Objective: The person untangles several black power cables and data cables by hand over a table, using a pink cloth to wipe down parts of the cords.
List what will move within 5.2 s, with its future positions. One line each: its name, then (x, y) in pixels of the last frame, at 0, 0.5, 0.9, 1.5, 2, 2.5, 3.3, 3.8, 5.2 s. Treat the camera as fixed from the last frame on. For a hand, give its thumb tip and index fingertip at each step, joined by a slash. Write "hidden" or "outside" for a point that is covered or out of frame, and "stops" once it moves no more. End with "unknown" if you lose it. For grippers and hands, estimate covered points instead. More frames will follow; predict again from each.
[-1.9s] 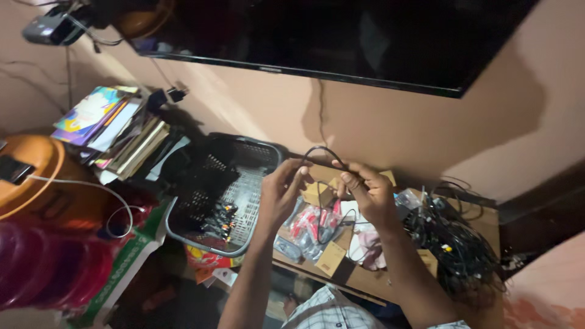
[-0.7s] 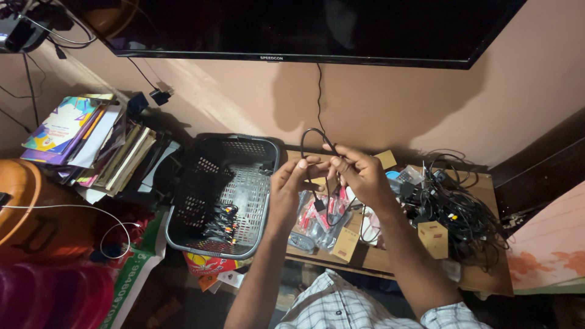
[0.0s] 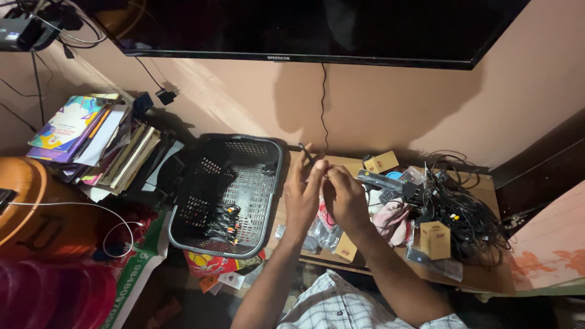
black data cable: (309, 157) (308, 176) (311, 182) (325, 170) (330, 164) (332, 167) (342, 194) (383, 245) (384, 248)
pink cloth: (388, 219) (388, 219) (388, 219) (388, 219) (388, 219) (382, 222) (477, 156) (390, 162) (375, 170)
left hand: (318, 166)/(311, 150) (301, 163)/(308, 162) (305, 164)/(311, 166) (325, 178)/(332, 179) (307, 170)/(315, 171) (306, 170)/(315, 168) (322, 163)/(335, 177) (319, 164)/(332, 159) (328, 179)/(330, 175)
right hand: (325, 178)/(326, 170) (323, 192)/(321, 175) (319, 203)/(322, 182) (343, 196)/(338, 189) (378, 211)/(390, 202) (385, 225)/(393, 209) (443, 192)/(451, 170) (337, 216)/(351, 171) (339, 189)/(345, 166)

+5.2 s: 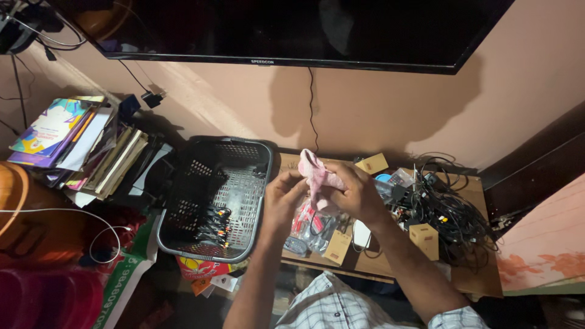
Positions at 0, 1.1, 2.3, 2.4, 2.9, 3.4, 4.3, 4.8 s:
black data cable: (364, 249) (276, 179) (339, 238) (279, 173) (265, 173) (322, 211) (274, 176) (318, 190)
pink cloth: (318, 180) (316, 192) (319, 192) (323, 191) (369, 173) (357, 175) (399, 189) (381, 166)
left hand: (308, 180)/(310, 176) (242, 172)/(243, 162) (291, 194)/(296, 171) (268, 173)/(261, 161) (195, 169)/(186, 166) (313, 188)/(312, 163) (178, 176)/(182, 175) (304, 178)/(276, 140)
right hand: (319, 190)/(324, 167) (344, 198)/(337, 171) (327, 194)/(326, 167) (338, 196)/(335, 170) (381, 184)/(382, 160) (374, 173)/(369, 155) (407, 204)/(406, 174) (394, 170)/(394, 143)

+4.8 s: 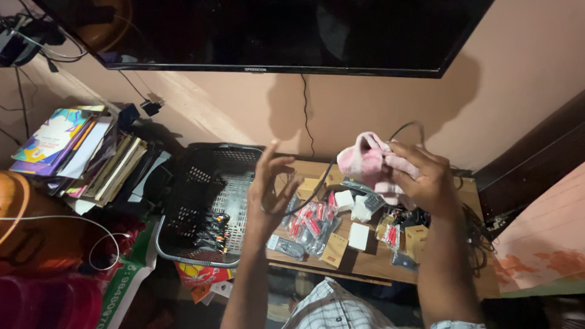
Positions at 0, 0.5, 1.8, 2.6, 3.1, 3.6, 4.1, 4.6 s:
black data cable: (315, 192) (335, 218) (278, 180) (298, 189) (302, 187) (357, 228) (297, 190) (257, 195)
pink cloth: (371, 165) (354, 179) (415, 184) (418, 216) stops
left hand: (301, 180)/(273, 144) (321, 182)/(328, 174) (166, 177)/(172, 179) (270, 178)/(267, 176) (275, 182)/(273, 180) (314, 257)/(324, 248) (306, 209)/(286, 169) (210, 179)/(242, 153)
right hand: (390, 171)/(389, 145) (376, 181)/(369, 158) (434, 191)/(425, 163) (420, 215)/(430, 205) (362, 195)/(334, 212) (398, 158)/(390, 154) (324, 172)/(312, 160) (269, 199)/(269, 165)

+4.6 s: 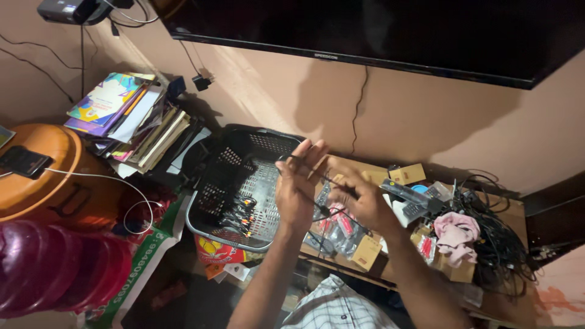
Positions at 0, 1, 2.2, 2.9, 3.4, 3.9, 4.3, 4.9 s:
black data cable: (320, 187) (291, 157) (328, 156) (293, 153) (284, 160) (269, 159) (268, 158) (263, 153)
left hand: (280, 165)/(311, 142) (284, 149)/(294, 155) (331, 169)/(329, 162) (282, 161)/(286, 158) (280, 170)/(276, 165) (264, 161)/(269, 168) (258, 158)/(268, 165) (268, 159)/(279, 154)
right hand: (330, 194)/(334, 158) (306, 196)/(315, 176) (340, 146)/(325, 131) (297, 140)/(290, 131) (290, 147)/(286, 138) (283, 168)/(279, 156) (282, 164)/(280, 153) (277, 170)/(269, 153)

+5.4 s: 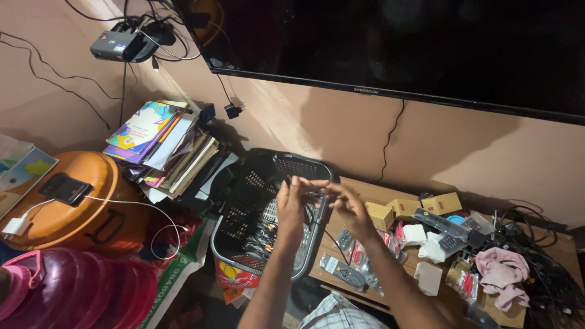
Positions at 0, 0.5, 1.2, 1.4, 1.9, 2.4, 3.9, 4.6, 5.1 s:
black data cable: (300, 194) (288, 187) (312, 189) (308, 190) (315, 190) (278, 188) (322, 194) (332, 195) (341, 204)
left hand: (296, 178)/(308, 185) (277, 172)/(294, 180) (303, 197)/(301, 194) (305, 193)/(311, 188) (319, 198)/(325, 196) (281, 179)/(286, 181) (337, 206)/(331, 194) (346, 216)/(344, 222) (346, 222)/(339, 223)
right hand: (334, 195)/(326, 183) (314, 239)/(306, 232) (339, 186)/(337, 179) (328, 180)/(327, 174) (315, 175)/(312, 173) (323, 231)/(316, 207) (333, 174)/(332, 168) (353, 181)/(325, 164) (349, 163)/(344, 178)

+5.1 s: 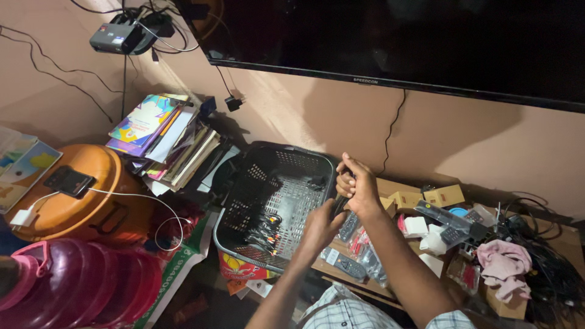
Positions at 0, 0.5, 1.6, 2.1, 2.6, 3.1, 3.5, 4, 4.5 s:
black data cable: (341, 196) (348, 195) (327, 191) (320, 193) (334, 179) (364, 187) (358, 184) stops
thin black twist tie: hidden hidden hidden (348, 184) (374, 173) (379, 185) (366, 195) (360, 195) (361, 196)
left hand: (347, 215)/(340, 215) (348, 205)/(341, 204) (331, 198)/(328, 207) (325, 199)/(321, 211) (338, 192)/(334, 200) (366, 202)/(360, 216) (362, 202)/(357, 191) (358, 200)/(352, 194) (358, 203)/(350, 189)
right hand: (349, 156)/(344, 170) (359, 148)/(349, 163) (342, 182)/(343, 178) (347, 188)/(354, 181) (376, 182)/(375, 185) (364, 199)/(366, 196) (364, 198)/(365, 197) (362, 194)/(361, 190) (367, 198)/(369, 190)

